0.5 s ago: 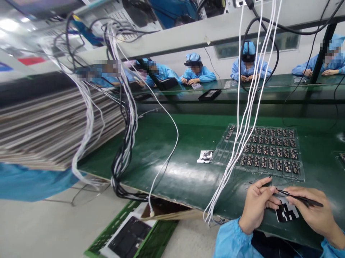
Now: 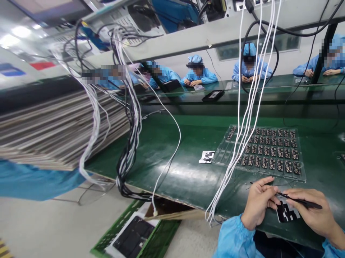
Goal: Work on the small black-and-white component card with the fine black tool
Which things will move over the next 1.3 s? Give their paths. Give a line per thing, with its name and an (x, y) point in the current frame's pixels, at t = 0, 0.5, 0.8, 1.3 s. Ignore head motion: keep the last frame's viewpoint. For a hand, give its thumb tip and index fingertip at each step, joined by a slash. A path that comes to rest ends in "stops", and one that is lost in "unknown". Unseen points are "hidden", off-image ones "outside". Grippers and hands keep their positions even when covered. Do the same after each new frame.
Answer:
black tweezers: (301, 201) (296, 187) stops
left hand: (279, 188)/(274, 179) (273, 182)/(267, 176) stops
right hand: (289, 201)/(285, 200) (287, 186)/(286, 185) (287, 184)/(286, 184) (288, 183)/(288, 183)

